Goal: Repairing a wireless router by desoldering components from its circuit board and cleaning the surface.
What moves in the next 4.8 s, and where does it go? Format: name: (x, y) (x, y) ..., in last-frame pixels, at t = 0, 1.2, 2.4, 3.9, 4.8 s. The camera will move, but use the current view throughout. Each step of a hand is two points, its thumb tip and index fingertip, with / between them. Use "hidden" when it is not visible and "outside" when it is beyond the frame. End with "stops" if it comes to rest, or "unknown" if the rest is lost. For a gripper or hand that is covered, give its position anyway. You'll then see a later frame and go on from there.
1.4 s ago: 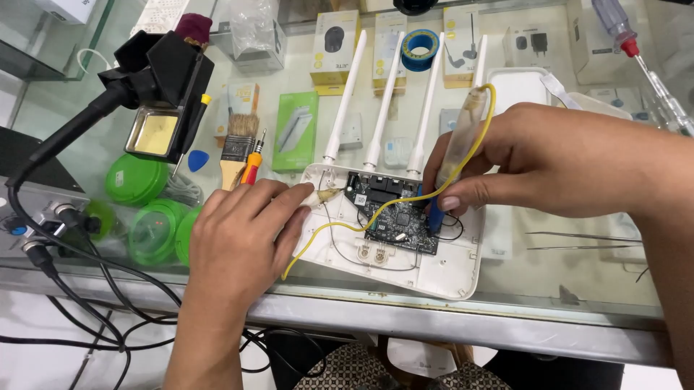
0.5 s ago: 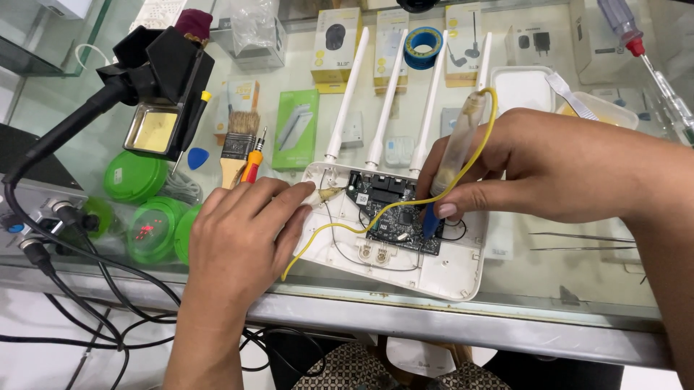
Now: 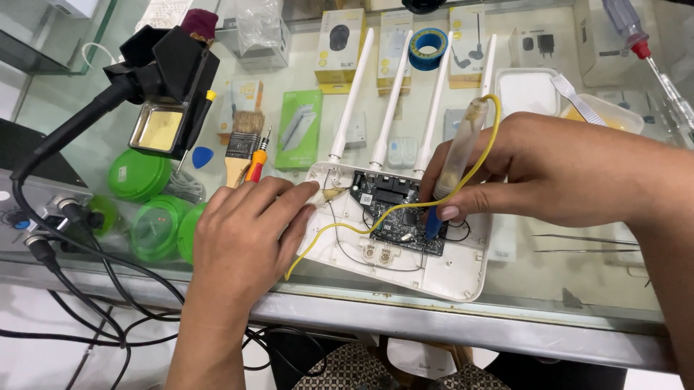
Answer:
clear test probe with blue tip and LED: (457, 160) (509, 103) outside outside outside
white tube test probe with yellow wire: (308, 199) (156, 241) outside (684, 266) outside
left hand: (312, 204)/(314, 189) (111, 206)/(110, 199) outside/(360, 337) outside outside/(409, 378)
right hand: (441, 212)/(429, 219) (494, 149)/(492, 150) outside outside unknown

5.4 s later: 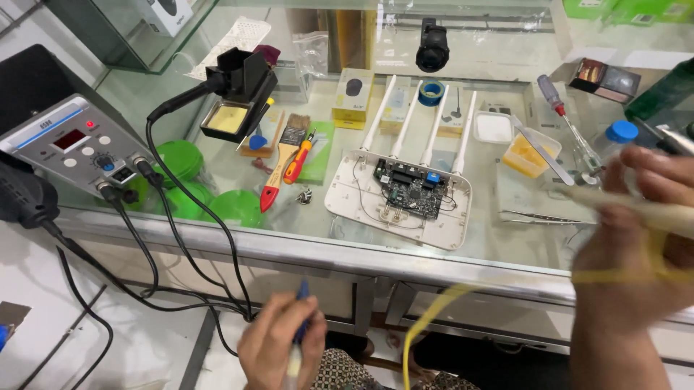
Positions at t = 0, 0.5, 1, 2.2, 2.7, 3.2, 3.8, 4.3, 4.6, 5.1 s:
clear test probe with blue tip and LED: (296, 347) (301, 200) (309, 215) (339, 213) (345, 214) (352, 210) (363, 215) (406, 237) stops
white tube test probe with yellow wire: (640, 210) (472, 111) (478, 119) (474, 123) (480, 120) (477, 129) (468, 129) stops
left hand: (322, 321)/(313, 303) (342, 193)/(349, 199) (349, 197)/(354, 197) (365, 196)/(364, 194) (369, 200)/(366, 195) (377, 196)/(375, 194) (386, 207)/(382, 196) (426, 229)/(423, 216) stops
right hand: (616, 203)/(637, 173) (476, 93)/(474, 97) (469, 123)/(454, 135) (454, 145)/(455, 145) (467, 137)/(462, 140) (461, 154)/(455, 149) (455, 151)/(451, 152) stops

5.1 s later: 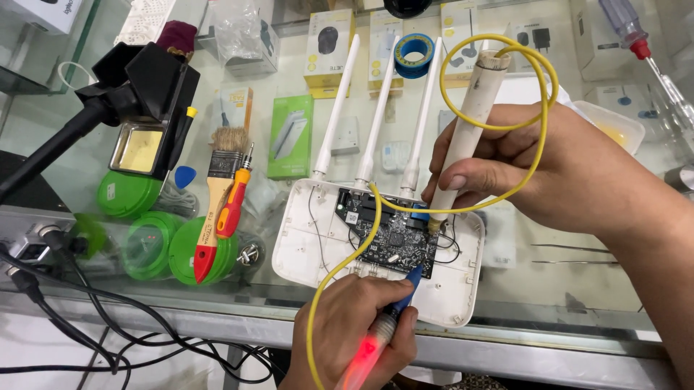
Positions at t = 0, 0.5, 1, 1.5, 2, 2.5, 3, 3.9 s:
clear test probe with blue tip and LED: (380, 334) (367, 335) (361, 341) (361, 341) (359, 337) (359, 338) (360, 338) (263, 276)
left hand: (410, 311)/(406, 288) (398, 318)/(394, 292) (391, 318)/(389, 297) (391, 313)/(389, 296) (388, 312)/(382, 290) (385, 310)/(380, 289) (386, 311)/(383, 291) (303, 256)/(316, 265)

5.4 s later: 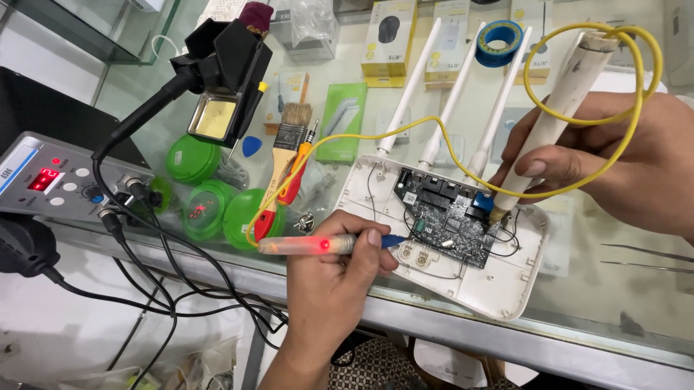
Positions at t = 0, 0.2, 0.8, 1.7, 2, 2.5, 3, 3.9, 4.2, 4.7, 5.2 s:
clear test probe with blue tip and LED: (331, 244) (331, 244) (343, 254) (344, 255) (343, 257) (347, 258) (329, 253) (329, 254) (331, 256) (344, 259) (344, 258)
white tube test probe with yellow wire: (548, 128) (547, 127) (545, 128) (546, 129) (546, 129) (546, 130) (548, 130) (539, 145) stops
left hand: (376, 232)/(382, 236) (376, 232)/(382, 235) (390, 246)/(398, 244) (392, 247)/(399, 245) (394, 250)/(402, 247) (396, 250)/(404, 249) (373, 240)/(384, 242) (375, 239)/(384, 240) (380, 244)/(388, 247) (392, 251)/(399, 250) (391, 250)/(400, 249)
right hand: (522, 164)/(510, 158) (521, 164)/(510, 159) (521, 167)/(508, 158) (522, 168)/(511, 157) (521, 168)/(510, 158) (521, 169)/(510, 159) (522, 167)/(506, 164) (517, 184)/(507, 178) (511, 185)/(501, 179) (512, 183)/(503, 180) (510, 182)/(501, 185)

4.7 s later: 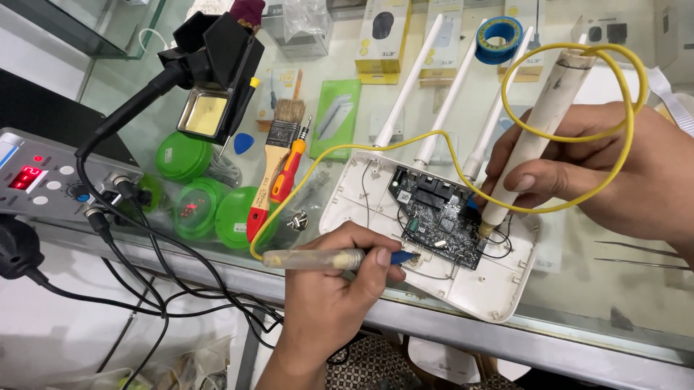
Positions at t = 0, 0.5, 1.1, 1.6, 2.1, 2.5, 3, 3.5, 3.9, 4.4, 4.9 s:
clear test probe with blue tip and LED: (338, 259) (339, 258) (337, 257) (336, 256) (321, 251) (323, 248) (322, 251) (320, 247) (321, 247) (322, 250) (325, 258)
white tube test probe with yellow wire: (532, 143) (532, 142) (532, 142) (532, 144) (530, 144) (528, 144) (531, 141) (531, 142) (531, 141) (522, 153) (518, 153)
left hand: (388, 250)/(394, 249) (387, 249)/(395, 248) (385, 248)/(393, 246) (385, 248)/(393, 246) (368, 238)/(377, 241) (370, 236)/(378, 239) (366, 237)/(375, 242) (363, 234)/(374, 238) (364, 233)/(375, 238) (366, 235)/(377, 239) (375, 246)/(384, 247)
right hand: (508, 181)/(499, 178) (506, 181)/(497, 184) (506, 182)/(495, 180) (507, 182)/(497, 182) (504, 184)/(494, 182) (505, 184)/(495, 180) (508, 181)/(496, 180) (508, 180)/(498, 183) (509, 181)/(495, 180) (500, 193)/(486, 185) (496, 191)/(483, 188)

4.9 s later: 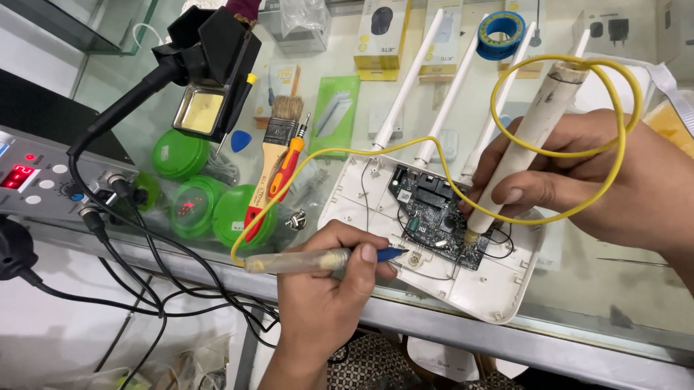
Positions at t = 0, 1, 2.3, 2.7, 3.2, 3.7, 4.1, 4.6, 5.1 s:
clear test probe with blue tip and LED: (323, 260) (332, 258) (343, 263) (326, 257) (327, 250) (326, 249) (311, 246) (250, 184) (522, 125)
white tube test probe with yellow wire: (519, 153) (517, 152) (514, 155) (515, 154) (515, 152) (514, 152) (514, 150) (637, 43) (637, 55)
left hand: (374, 248)/(383, 248) (381, 249)/(389, 249) (389, 256)/(397, 256) (376, 251)/(385, 246) (371, 239)/(380, 242) (369, 239)/(377, 241) (351, 234)/(360, 233) (276, 157)/(269, 121) (551, 159)/(539, 112)
right hand: (497, 192)/(483, 188) (496, 191)/(484, 185) (493, 190)/(478, 191) (494, 188)/(477, 186) (494, 187)/(478, 187) (494, 188)/(478, 185) (495, 185)/(476, 183) (594, 51)/(623, 101) (584, 102)/(543, 23)

